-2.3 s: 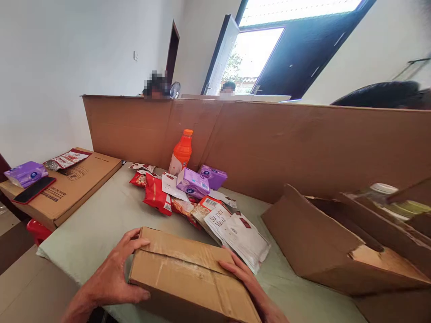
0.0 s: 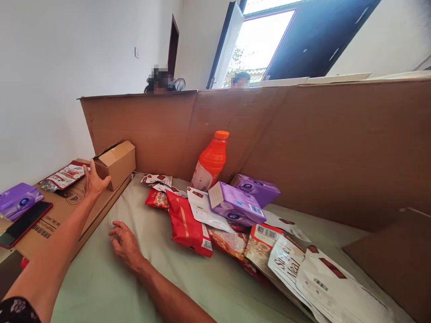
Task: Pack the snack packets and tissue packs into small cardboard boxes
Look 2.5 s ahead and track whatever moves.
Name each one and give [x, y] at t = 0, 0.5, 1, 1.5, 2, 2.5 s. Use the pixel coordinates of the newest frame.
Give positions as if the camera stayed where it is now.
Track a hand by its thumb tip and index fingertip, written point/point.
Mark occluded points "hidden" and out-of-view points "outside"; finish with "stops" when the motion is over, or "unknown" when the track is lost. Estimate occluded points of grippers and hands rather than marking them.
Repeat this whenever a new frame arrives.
small taped cardboard box: [116, 164] [226, 189] stops
small cardboard box with notched flaps: [397, 260] [397, 260] [397, 260] [408, 255] [222, 310] [214, 319]
left hand: [110, 178]/[93, 161] [116, 259]/[112, 228] outside/[201, 303] outside/[219, 320] outside/[176, 313] outside
right hand: [113, 243]/[106, 237] [116, 247]/[117, 250] outside unknown

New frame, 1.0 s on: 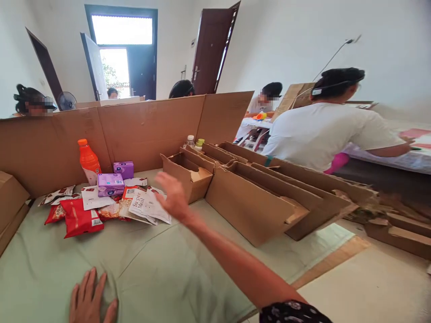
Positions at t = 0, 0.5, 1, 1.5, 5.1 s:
small cardboard box with notched flaps: [187, 176] [185, 177] [137, 265] [128, 276] outside
red and beige squid snack packet: [128, 201] [128, 201] [128, 201] [128, 201] [113, 261]
left hand: [109, 297]/[109, 274] [118, 296]/[116, 274] outside/[58, 298] outside outside
right hand: [153, 196]/[151, 182] [196, 176]/[198, 181] [167, 264]/[162, 286] outside/[151, 314] [152, 304]/[151, 302]

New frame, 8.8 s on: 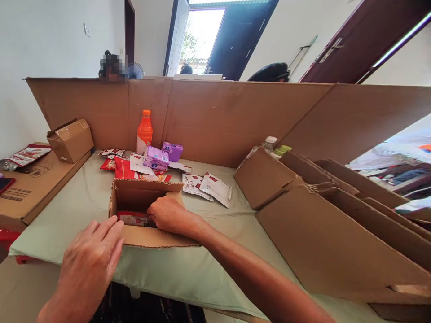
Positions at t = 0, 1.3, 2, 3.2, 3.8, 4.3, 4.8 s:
small cardboard box with notched flaps: [150, 214] [146, 218] [149, 225] [144, 230] [147, 229] [148, 235] [151, 238]
red and beige squid snack packet: [133, 218] [152, 221] [153, 221] [149, 226] [152, 226] [150, 228] [148, 230]
white Super Meal packet: [216, 188] [216, 188] [220, 186] [218, 185] [198, 190] [214, 196] [209, 199]
left hand: [118, 235]/[122, 223] [142, 220]/[142, 224] [143, 223]/[144, 224] [138, 231]/[141, 229] [140, 229]/[144, 229] [140, 228]/[143, 232] [139, 230]/[143, 233]
right hand: [155, 215]/[153, 220] [189, 185]/[182, 186] [209, 194]/[204, 194] [223, 196]/[217, 196] [200, 204]/[196, 205] [237, 205]/[232, 205] [225, 214]/[223, 217]

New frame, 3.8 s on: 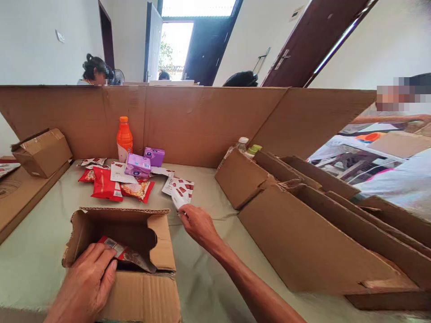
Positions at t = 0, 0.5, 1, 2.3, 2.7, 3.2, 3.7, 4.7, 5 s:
small cardboard box with notched flaps: [123, 257] [124, 263] [128, 265] [131, 259] [132, 255] [131, 252] [126, 246] stops
white Super Meal packet: [180, 198] [192, 208] [185, 215] [122, 229] [122, 243] [116, 237] [114, 234] [130, 233] [127, 235]
left hand: [113, 260]/[120, 257] [114, 257]/[119, 260] [114, 259]/[119, 260] [114, 253]/[117, 263] [115, 249]/[117, 262] [114, 245]/[119, 251] [110, 242]/[117, 239] [109, 244]/[120, 236] [107, 244]/[119, 238]
right hand: [183, 214]/[179, 215] [213, 218]/[209, 218] [200, 235]/[198, 239] [137, 258]/[146, 250] [144, 256]/[154, 252] [128, 244]/[133, 246] [129, 242]/[129, 248] [178, 194]/[176, 194] [176, 194]/[175, 193]

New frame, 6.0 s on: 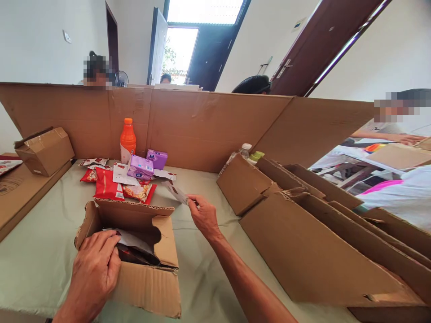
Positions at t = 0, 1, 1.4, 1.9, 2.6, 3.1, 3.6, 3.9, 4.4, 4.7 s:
white Super Meal packet: [177, 192] [171, 209] [184, 222] [186, 234] [183, 233] [185, 234] [192, 235] [197, 231] [202, 211] [127, 214]
left hand: [113, 246]/[122, 238] [115, 249]/[124, 242] [115, 250]/[124, 246] [118, 245]/[124, 241] [118, 243]/[124, 240] [118, 243]/[124, 240] [118, 242]/[124, 239] [119, 242]/[125, 239] [118, 245]/[124, 245] [117, 246]/[123, 249]
right hand: [189, 199]/[183, 198] [190, 216]/[185, 215] [206, 231]/[200, 229] [196, 237]/[191, 238] [178, 232]/[177, 208] [181, 235]/[182, 215] [191, 227]/[193, 215] [203, 228]/[205, 225] [206, 214]/[208, 210] [133, 211]/[140, 217]

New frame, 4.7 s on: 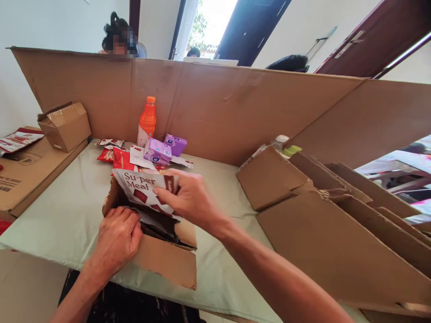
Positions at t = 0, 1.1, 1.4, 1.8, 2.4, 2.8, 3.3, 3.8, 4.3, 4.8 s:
small cardboard box with notched flaps: [152, 229] [152, 226] [152, 225] [153, 225] [153, 224] [155, 224] [155, 224] [163, 210] [158, 208] [156, 210]
white Super Meal packet: [152, 222] [143, 217] [140, 212] [138, 210] [147, 215] [147, 215] [147, 215] [147, 215] hidden hidden
white Super Meal packet: [148, 191] [138, 205] [139, 203] [138, 203] [152, 208] [152, 208] [152, 208] [152, 208] hidden hidden
left hand: [136, 219]/[141, 223] [136, 219]/[142, 222] [135, 220]/[141, 222] [136, 220]/[141, 223] [117, 228]/[115, 202] [112, 248]/[121, 212] [106, 236]/[121, 225] [116, 207]/[116, 188] [122, 205]/[122, 182] [119, 210]/[122, 192]
right hand: [155, 188]/[163, 195] [156, 221]/[152, 217] [155, 216]/[156, 216] [156, 219]/[157, 224] [187, 215]/[180, 212] [186, 223]/[180, 225] [192, 238]/[182, 231] [203, 247]/[201, 220] [193, 228]/[190, 202] [182, 238]/[188, 206]

